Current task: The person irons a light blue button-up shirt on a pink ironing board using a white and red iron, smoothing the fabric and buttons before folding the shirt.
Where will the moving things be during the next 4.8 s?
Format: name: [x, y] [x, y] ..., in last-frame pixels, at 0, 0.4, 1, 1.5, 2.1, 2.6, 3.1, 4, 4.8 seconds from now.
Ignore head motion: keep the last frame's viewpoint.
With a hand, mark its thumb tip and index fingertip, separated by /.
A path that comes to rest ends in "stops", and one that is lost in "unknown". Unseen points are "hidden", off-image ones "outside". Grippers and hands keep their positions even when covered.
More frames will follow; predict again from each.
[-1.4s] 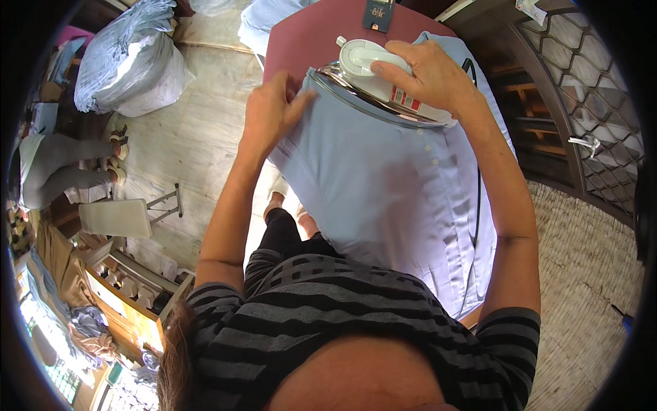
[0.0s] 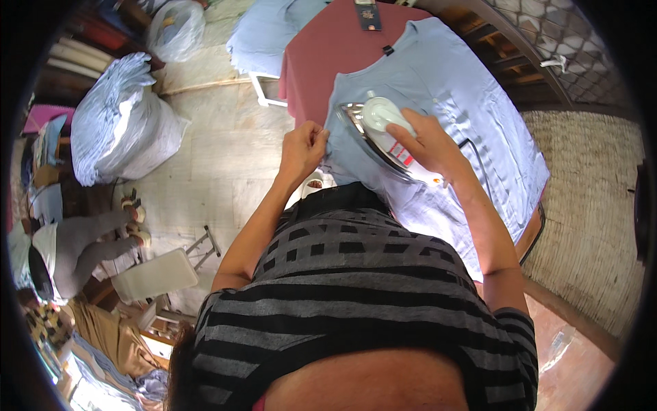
white and red iron: [390, 142] [415, 151] [486, 146] [481, 91] [465, 73] [454, 69] [494, 103] [516, 254] [526, 243]
left hand: [327, 132]/[321, 138] [336, 119]/[322, 120] [393, 86]/[386, 78] [394, 75]/[389, 70] [382, 89]/[383, 82] [376, 88]/[380, 80] [379, 91]/[379, 80] [371, 87]/[369, 74] [377, 88]/[377, 77]
right hand: [389, 127]/[398, 128] [410, 141]/[413, 143] [493, 136]/[488, 143] [477, 88]/[480, 90] [449, 72]/[453, 71] [447, 72]/[449, 69] [484, 91]/[486, 96] [533, 251]/[528, 251] [543, 236]/[542, 240]

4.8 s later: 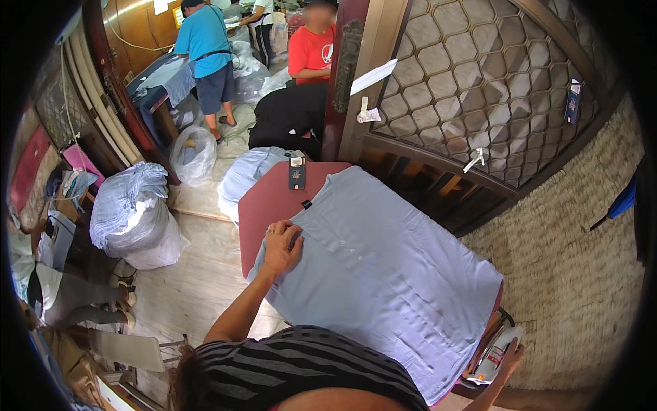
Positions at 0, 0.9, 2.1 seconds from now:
left hand: [299, 240]/[298, 231] [308, 247]/[310, 232] [316, 232]/[315, 225]
right hand: [516, 340]/[517, 343] [381, 300]/[396, 289] [385, 299]/[397, 288]

